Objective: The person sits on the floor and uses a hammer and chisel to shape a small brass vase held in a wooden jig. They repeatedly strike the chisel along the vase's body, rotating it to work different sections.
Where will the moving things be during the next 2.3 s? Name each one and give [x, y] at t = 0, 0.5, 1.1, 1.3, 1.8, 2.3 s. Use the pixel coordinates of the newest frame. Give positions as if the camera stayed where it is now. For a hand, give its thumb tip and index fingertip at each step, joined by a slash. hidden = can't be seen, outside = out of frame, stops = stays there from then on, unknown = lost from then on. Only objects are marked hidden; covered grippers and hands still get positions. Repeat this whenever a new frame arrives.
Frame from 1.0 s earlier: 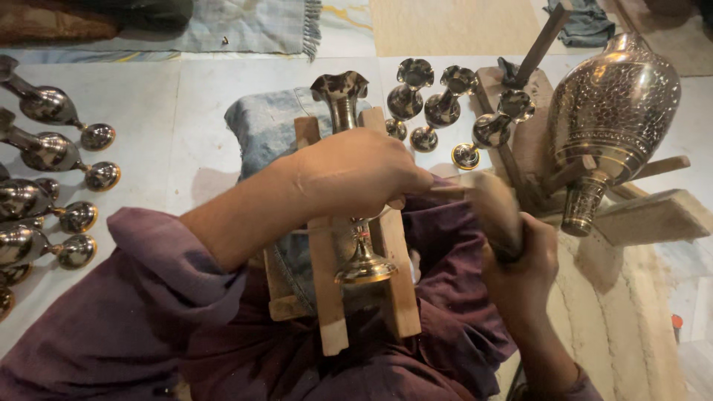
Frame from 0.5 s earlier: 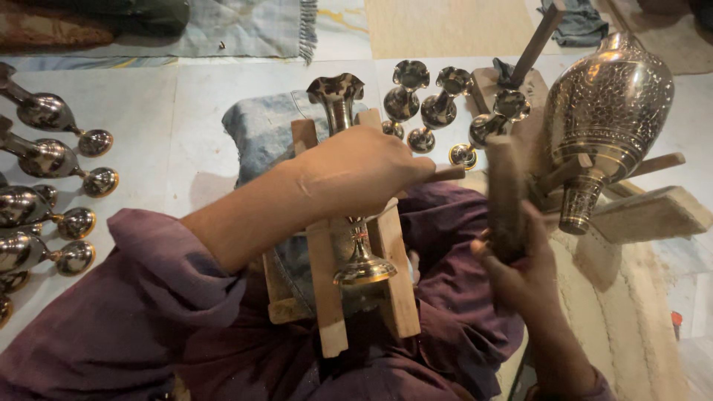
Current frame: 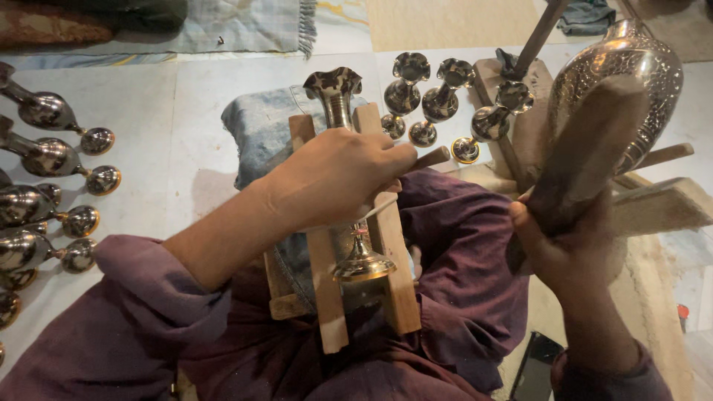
wooden mallet stick: [579, 167] [498, 216] [505, 230] [530, 178] [488, 98] [305, 119]
thin metal chisel: [417, 164] [301, 83] [409, 154] [417, 166] [369, 150] [326, 175]
left hand: [389, 188]/[392, 170] [343, 123]/[337, 110] [398, 183]/[406, 155] [396, 188]/[410, 164] [377, 172]/[370, 143] [355, 177]/[334, 183]
right hand: [517, 203]/[568, 177] [464, 249]/[486, 226] [492, 263]/[511, 200] [523, 226]/[548, 164] [527, 144]/[512, 57] [428, 118]/[345, 57]

